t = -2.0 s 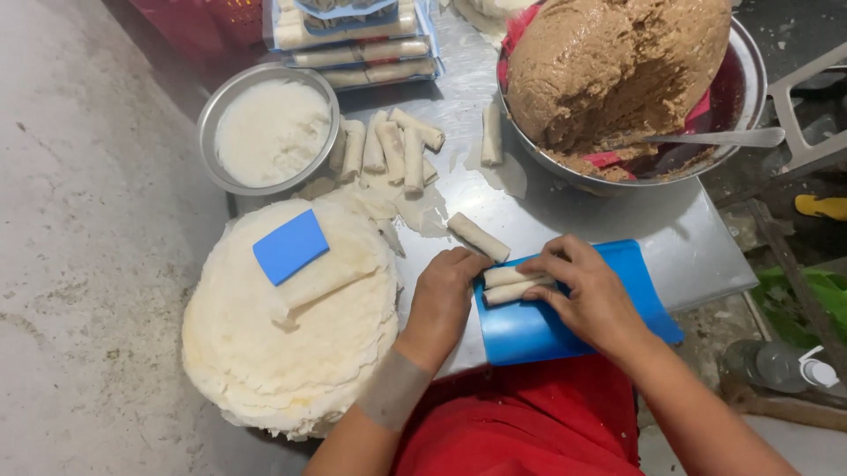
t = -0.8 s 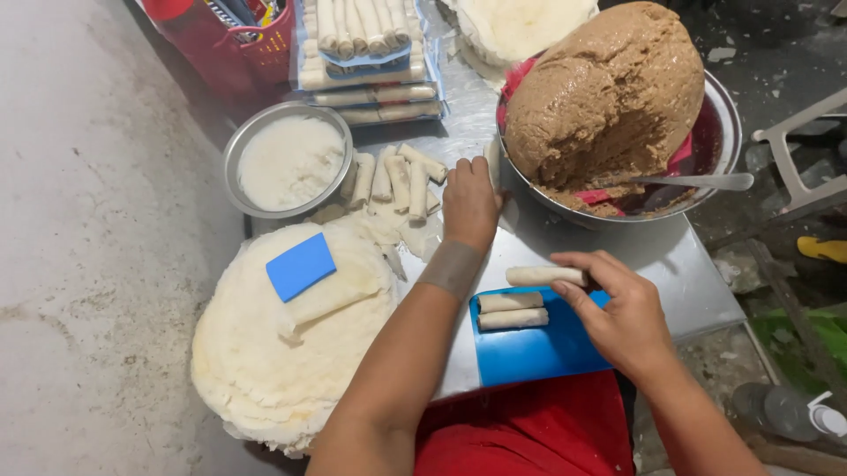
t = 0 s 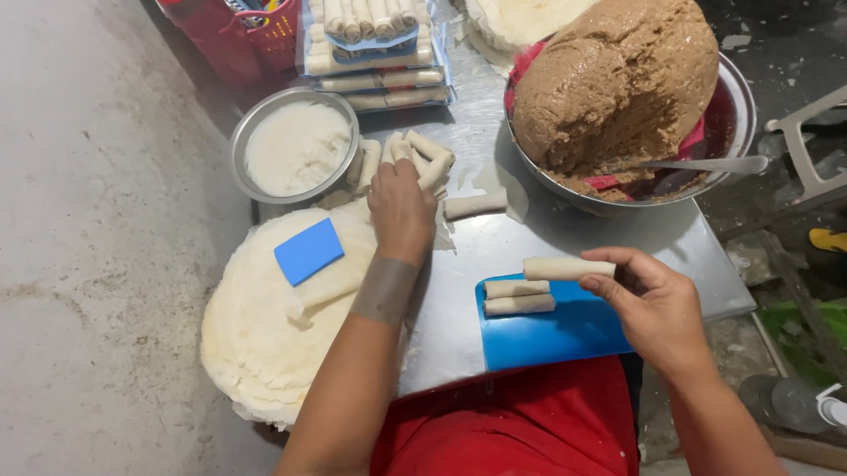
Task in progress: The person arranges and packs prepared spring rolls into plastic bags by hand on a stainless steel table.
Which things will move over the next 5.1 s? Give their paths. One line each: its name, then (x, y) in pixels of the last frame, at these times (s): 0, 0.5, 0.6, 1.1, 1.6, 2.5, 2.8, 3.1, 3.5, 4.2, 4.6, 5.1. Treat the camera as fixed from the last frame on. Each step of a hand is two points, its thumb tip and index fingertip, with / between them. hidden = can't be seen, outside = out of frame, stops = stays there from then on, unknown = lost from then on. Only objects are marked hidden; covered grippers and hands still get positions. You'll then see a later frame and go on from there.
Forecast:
spring roll: (569, 268) (542, 277) (542, 279) (539, 290) (569, 329) (522, 323) stops
spring roll: (404, 159) (538, 254) (537, 257) (547, 271) (560, 314) (519, 308) (514, 305) stops
spring roll: (475, 205) (475, 205) (475, 205) (475, 205) (475, 205) (475, 205) (475, 205) (485, 199) (564, 264) (585, 276) (586, 276) (552, 264)
spring roll: (407, 168) (407, 168) (407, 168) (407, 168) (407, 168) (407, 168) (407, 168) (407, 168) (407, 163) (408, 153) (408, 148) (546, 244)
left hand: (418, 195)/(413, 181) (505, 256)/(510, 259) (500, 258)/(510, 253) (523, 306)/(537, 252) (505, 302)/(516, 280) (515, 345)/(508, 271) (513, 342)/(506, 276) (472, 214)/(477, 201) (435, 169)/(433, 166) (404, 143)/(415, 134) (415, 162)/(425, 164) (504, 247)/(516, 230)
right hand: (587, 279)/(585, 259) (563, 280)/(557, 265) (558, 283)/(556, 264) (567, 270)/(563, 252) (579, 336)/(566, 303) (549, 337)/(541, 279) (541, 323)/(532, 273) (549, 305)/(549, 245) (579, 276)/(577, 255) (599, 289)/(598, 268) (602, 288)/(602, 262) (570, 268)/(568, 253)

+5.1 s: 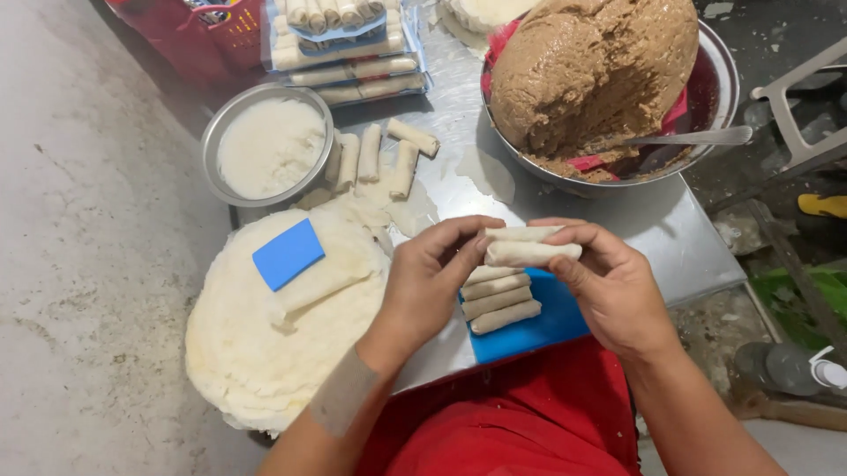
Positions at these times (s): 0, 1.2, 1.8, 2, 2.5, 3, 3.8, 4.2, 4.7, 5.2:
spring roll: (533, 254) (546, 285) (549, 337) (513, 339) stops
spring roll: (524, 234) (538, 265) (533, 325) (507, 324) (505, 322) (512, 323) stops
spring roll: (404, 169) (404, 169) (404, 169) (404, 169) (404, 169) (433, 181) (594, 255) (538, 277) (523, 280) (558, 265)
spring roll: (413, 136) (413, 136) (413, 136) (413, 136) (413, 136) (413, 136) (461, 178) (524, 264) (526, 297) (551, 251)
left hand: (485, 239)/(495, 220) (506, 278)/(519, 260) (496, 320)/(504, 276) (498, 311)/(508, 280) (494, 357)/(502, 277) (448, 185)/(426, 177) (435, 181)/(439, 180) (491, 269)/(503, 259) (519, 298)/(524, 255) (541, 286)/(538, 240)
right hand: (553, 256)/(551, 240) (568, 291)/(567, 274) (567, 333)/(543, 306) (533, 346)/(525, 323) (539, 338)/(526, 319) (575, 279)/(571, 259) (609, 264)/(605, 246) (552, 283)/(548, 267) (558, 270)/(540, 262) (569, 277)/(556, 243)

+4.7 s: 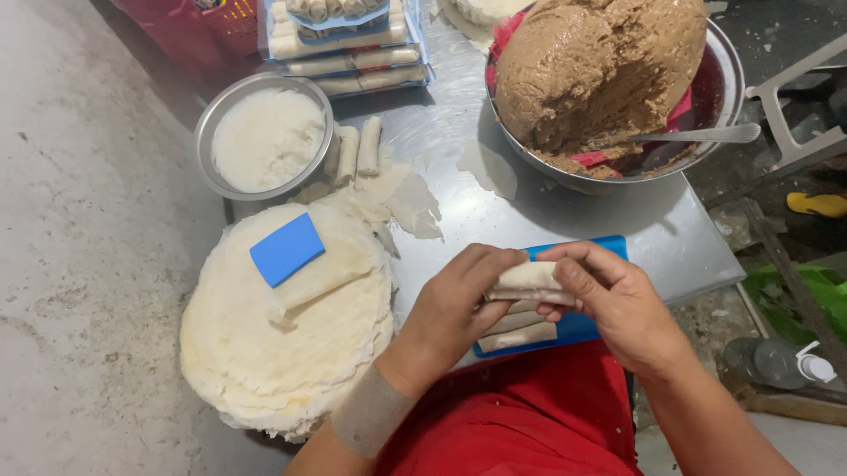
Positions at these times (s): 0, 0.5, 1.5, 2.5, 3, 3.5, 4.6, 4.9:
spring roll: (532, 278) (567, 262) (563, 264) (572, 274) stops
spring roll: (532, 295) (557, 248) (558, 249) (567, 257) stops
spring roll: (369, 145) (369, 145) (369, 145) hidden hidden (439, 178) (581, 252) (570, 243)
spring roll: (347, 153) (347, 153) (347, 153) hidden hidden (436, 160) stops
spring roll: (332, 153) (332, 153) (332, 153) hidden hidden (439, 148) (434, 146) (432, 146)
left hand: (523, 296)/(530, 252) (546, 283)/(543, 237) (542, 276)/(530, 262) (370, 131)/(351, 111) (385, 123)/(356, 105) (430, 156)/(434, 155) (419, 145)/(406, 139) (418, 155)/(411, 148)
right hand: (563, 267)/(544, 259) (574, 274)/(561, 240) (583, 272)/(575, 250) (638, 322)/(632, 255) (640, 336)/(630, 271) (628, 333)/(616, 275) (607, 257)/(601, 238) (593, 246)/(589, 229)

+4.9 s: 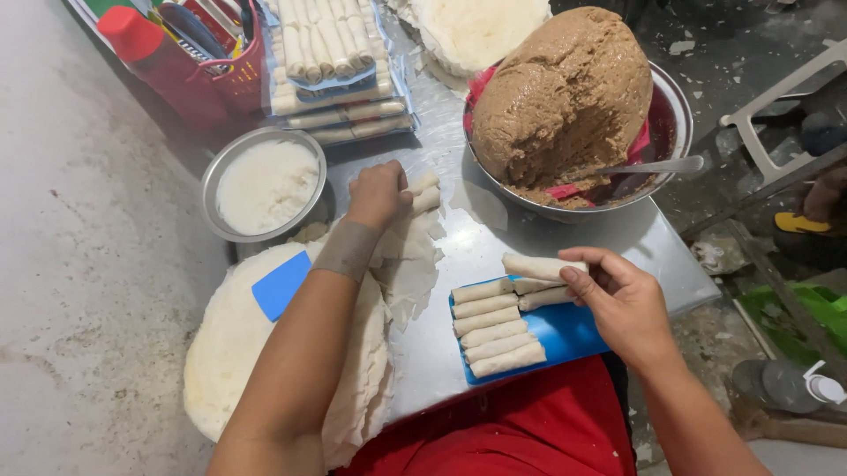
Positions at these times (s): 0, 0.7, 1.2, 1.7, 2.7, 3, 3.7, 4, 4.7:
blue plastic tray: (540, 321) (540, 321) (540, 321) (540, 321) (540, 321) (546, 321) (638, 272) stops
spring roll: (483, 290) (483, 290) (483, 290) (483, 290) (483, 290) (485, 290) (577, 244) stops
spring roll: (486, 305) (486, 305) (486, 305) (486, 305) (486, 305) (485, 306) (579, 257) stops
spring roll: (494, 333) (494, 333) (494, 333) (494, 333) (494, 333) (491, 335) (589, 283) stops
spring roll: (487, 320) (487, 320) (487, 320) (487, 320) (487, 320) (485, 321) (582, 271) stops
spring roll: (508, 360) (508, 360) (508, 360) (508, 360) (508, 360) (503, 365) (608, 307) stops
spring roll: (500, 346) (500, 346) (500, 346) (500, 346) (500, 346) (496, 350) (599, 295) stops
spring roll: (551, 297) (551, 297) (551, 297) (551, 297) (551, 297) (557, 295) (650, 254) stops
spring roll: (543, 283) (543, 283) (543, 283) (543, 283) (543, 283) (549, 280) (645, 238) stops
spring roll: (545, 268) (549, 262) (500, 239) stops
spring roll: (421, 202) (421, 217) (451, 202) (516, 272) (481, 253) (447, 272) (491, 328) (486, 340) (477, 329)
spring roll: (420, 185) (402, 166) (406, 173) stops
left hand: (408, 194)/(402, 188) (408, 175)/(409, 170) (446, 212)/(449, 191) (515, 284)/(511, 261) (476, 276)/(464, 260) (459, 280)/(439, 257) (487, 341)/(478, 321) (477, 351)/(470, 343) (472, 334)/(468, 323)
right hand: (568, 271)/(564, 255) (570, 263)/(570, 248) (536, 249)/(532, 219) (573, 266)/(551, 240) (541, 299)/(544, 246) (478, 347)/(474, 295) (519, 339)/(518, 321) (493, 351)/(493, 330) (484, 334)/(481, 322)

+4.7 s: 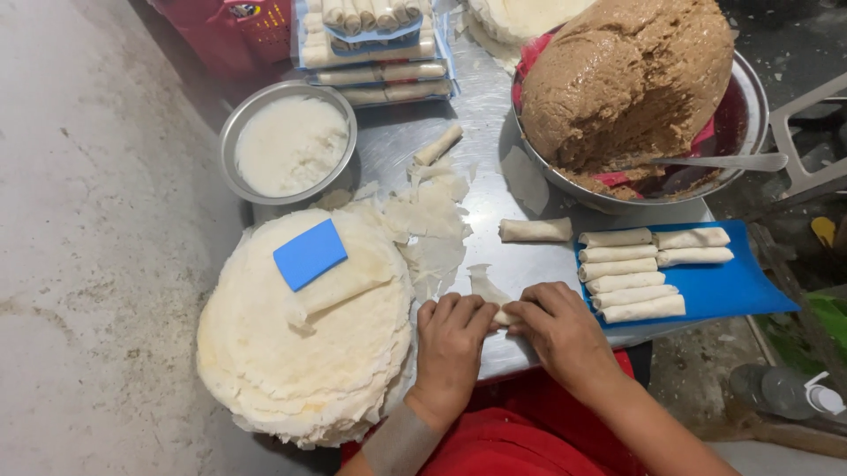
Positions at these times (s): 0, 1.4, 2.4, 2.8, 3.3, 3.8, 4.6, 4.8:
spring roll: (503, 316) (486, 303) (495, 307) (501, 310) (495, 296) (505, 272) (690, 253) (786, 262)
torn wrapper scrap: hidden hidden hidden hidden hidden hidden (503, 291) (468, 269)
left hand: (497, 320)/(496, 310) (475, 309)/(481, 290) (473, 310)/(484, 303) (473, 312)/(485, 306) (484, 297)/(487, 284) (484, 280)/(485, 264) (627, 313)/(624, 274) (548, 280)/(535, 284)
right hand: (510, 322)/(508, 309) (289, 163)/(324, 167) (494, 294)/(472, 266) (504, 287)/(487, 265) (504, 299)/(503, 287) (509, 289)/(504, 255) (702, 288)/(709, 264) (822, 286)/(814, 272)

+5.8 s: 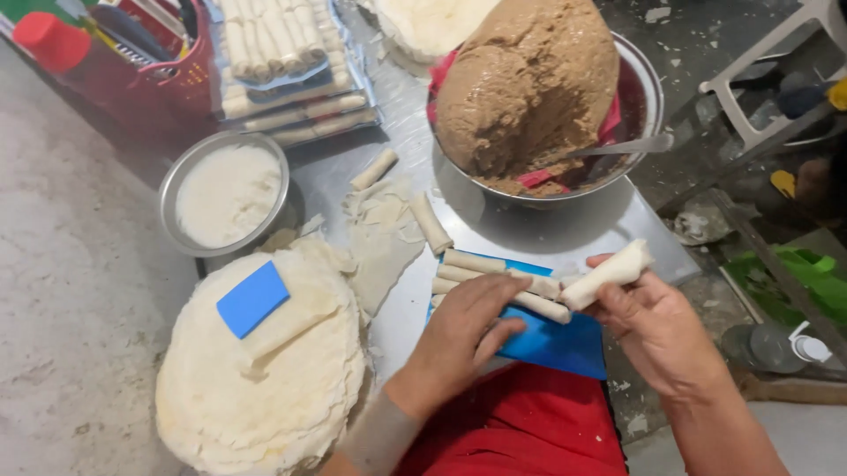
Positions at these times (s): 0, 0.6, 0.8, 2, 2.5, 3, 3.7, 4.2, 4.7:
spring roll: (606, 275) (561, 286) (553, 293) (581, 290) (602, 288) (608, 282) (608, 281) (604, 311) (542, 310)
left hand: (523, 322)/(527, 284) (527, 322)/(535, 301) (529, 318)/(531, 310) (505, 304)/(497, 296) (436, 273)/(438, 259) (246, 176)/(260, 170) (449, 275)/(459, 247) (544, 289)/(540, 278) (532, 276)/(543, 256)
right hand: (606, 290)/(593, 263) (565, 288)/(548, 282) (556, 295)/(538, 286) (575, 306)/(581, 284) (596, 305)/(605, 280) (601, 299)/(612, 272) (603, 295)/(625, 266) (617, 320)/(623, 295) (547, 321)/(569, 306)

